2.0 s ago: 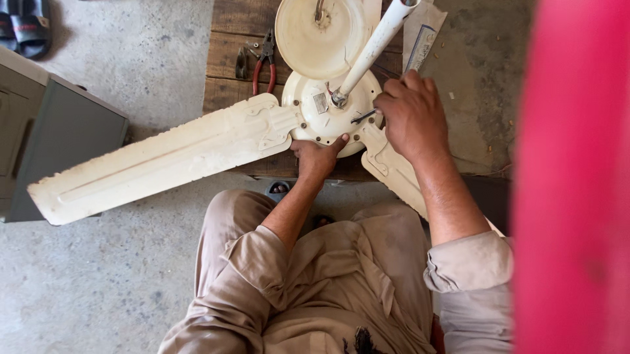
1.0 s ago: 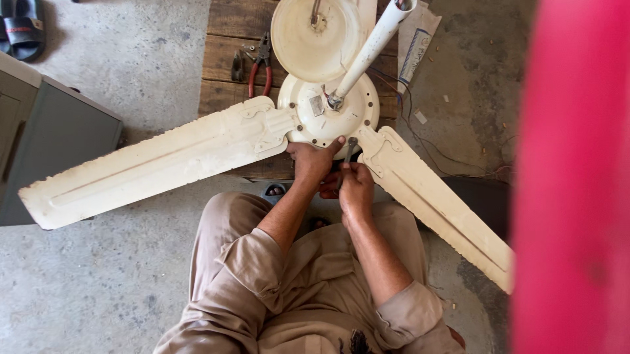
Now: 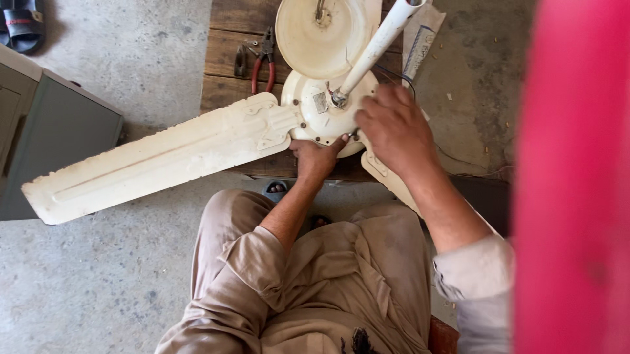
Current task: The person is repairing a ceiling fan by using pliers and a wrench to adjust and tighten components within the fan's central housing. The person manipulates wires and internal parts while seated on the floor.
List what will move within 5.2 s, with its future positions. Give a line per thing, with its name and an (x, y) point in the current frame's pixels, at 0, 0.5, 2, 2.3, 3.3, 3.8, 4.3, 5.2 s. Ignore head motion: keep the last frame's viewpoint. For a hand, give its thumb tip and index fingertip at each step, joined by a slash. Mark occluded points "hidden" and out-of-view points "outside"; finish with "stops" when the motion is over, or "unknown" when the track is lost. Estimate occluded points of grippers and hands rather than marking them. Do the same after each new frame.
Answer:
small metal wrench: (370, 156) (361, 166) (371, 126) (399, 136) (346, 153) (357, 152) (371, 118) (353, 160)
left hand: (349, 137)/(299, 143) (347, 136)/(300, 144) (346, 135)/(308, 141) (347, 135)/(305, 143) (347, 136)/(307, 146) (341, 137)/(331, 141) stops
right hand: (373, 121)/(371, 118) (361, 167)/(354, 171) (382, 119)/(382, 122) (403, 145)/(400, 145) (343, 149)/(337, 159) (352, 150)/(349, 157) (378, 115)/(372, 117) (356, 160)/(351, 163)

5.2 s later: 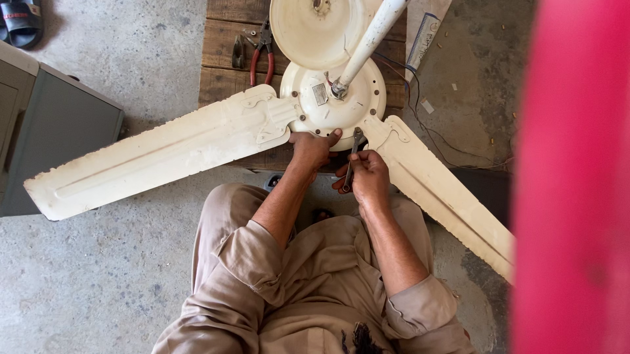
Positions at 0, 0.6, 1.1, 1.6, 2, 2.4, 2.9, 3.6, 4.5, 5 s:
small metal wrench: (352, 155) (375, 140) (363, 120) (356, 160) (351, 153) (376, 138) (368, 145) (356, 155) (355, 154) (372, 115)
left hand: (340, 131)/(325, 137) (342, 130)/(327, 138) (334, 126)/(313, 140) (341, 131)/(324, 139) (341, 131)/(322, 138) (340, 131)/(318, 138) (336, 129)/(321, 140) (340, 131)/(316, 141) (342, 130)/(312, 139) (341, 132)/(307, 141)
right hand: (355, 155)/(350, 158) (375, 141)/(373, 144) (377, 110)/(373, 112) (356, 154)/(353, 157) (350, 149)/(345, 154) (377, 142)/(380, 144) (365, 112)/(364, 113) (355, 152)/(351, 156) (354, 149)/(350, 153) (379, 109)/(375, 110)

